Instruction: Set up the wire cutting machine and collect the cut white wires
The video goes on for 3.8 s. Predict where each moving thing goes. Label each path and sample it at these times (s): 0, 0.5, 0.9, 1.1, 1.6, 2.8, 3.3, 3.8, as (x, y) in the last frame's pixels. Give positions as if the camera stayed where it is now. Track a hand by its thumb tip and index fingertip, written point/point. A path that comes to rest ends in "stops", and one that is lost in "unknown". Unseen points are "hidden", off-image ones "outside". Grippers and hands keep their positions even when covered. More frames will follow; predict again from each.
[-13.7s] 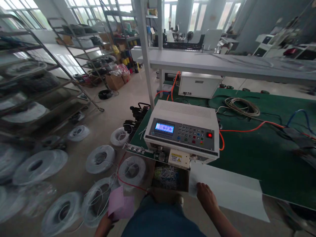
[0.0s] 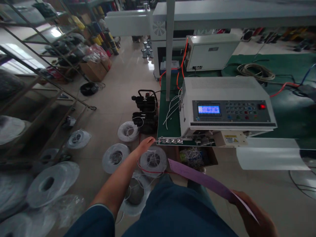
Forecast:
pink paper order slip: (210, 183) (229, 175) (212, 180) (209, 178) (241, 175) (223, 137) (211, 130) (212, 123)
white wire: (154, 153) (154, 152) (155, 149) (155, 147) (172, 141) (173, 140) hidden hidden
right hand: (235, 203)/(228, 194) (253, 186)/(245, 178) (231, 187)/(225, 179) (230, 187)/(224, 178) (262, 181)/(253, 171) (238, 123)/(236, 124) (235, 118)/(232, 118) (232, 117)/(229, 116)

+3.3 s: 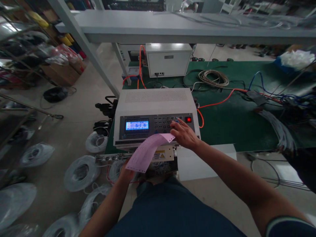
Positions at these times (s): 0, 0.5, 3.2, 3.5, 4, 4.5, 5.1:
pink paper order slip: (147, 149) (146, 142) (162, 142) (145, 166) (139, 167) (133, 167) (144, 166)
left hand: (132, 156)/(133, 156) (134, 157)/(133, 157) (136, 169)/(136, 169) (153, 173)/(156, 170) unknown
right hand: (172, 134)/(171, 134) (169, 133)/(168, 132) (182, 139)/(181, 145) (169, 157)/(169, 163) (176, 170)/(172, 172) (194, 152)/(186, 150) (170, 158)/(171, 163)

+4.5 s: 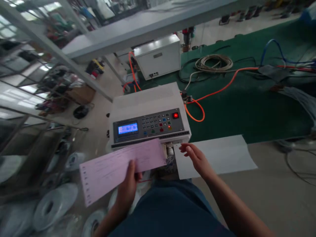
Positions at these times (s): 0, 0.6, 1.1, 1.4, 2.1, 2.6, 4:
pink paper order slip: (122, 168) (136, 166) (128, 171) (126, 172) (122, 172) (122, 171) (114, 177)
left hand: (139, 162)/(141, 175) (132, 169)/(139, 186) (124, 174)/(130, 186) (124, 176)/(131, 186) (122, 175)/(127, 190) (125, 174)/(130, 189) (125, 174)/(130, 191)
right hand: (186, 149)/(181, 147) (159, 157)/(164, 162) (176, 143)/(174, 134) (177, 142)/(174, 134) (167, 148)/(166, 143) (147, 157)/(156, 163) (168, 146)/(164, 138)

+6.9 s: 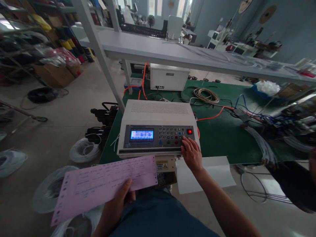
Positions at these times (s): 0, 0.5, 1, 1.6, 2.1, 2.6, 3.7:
pink paper order slip: (108, 184) (108, 188) (106, 189) (119, 183) (121, 184) (119, 185) (108, 192)
left hand: (131, 180)/(132, 200) (129, 182)/(132, 204) (129, 182)/(131, 203) (134, 181)/(136, 203) (136, 184)/(138, 204) (135, 185)/(138, 206) (130, 187)/(132, 211)
right hand: (183, 147)/(182, 141) (161, 146)/(160, 141) (166, 143)/(165, 138) (184, 148)/(184, 142) (186, 149)/(186, 142) (186, 148)/(185, 143) (169, 143)/(167, 139)

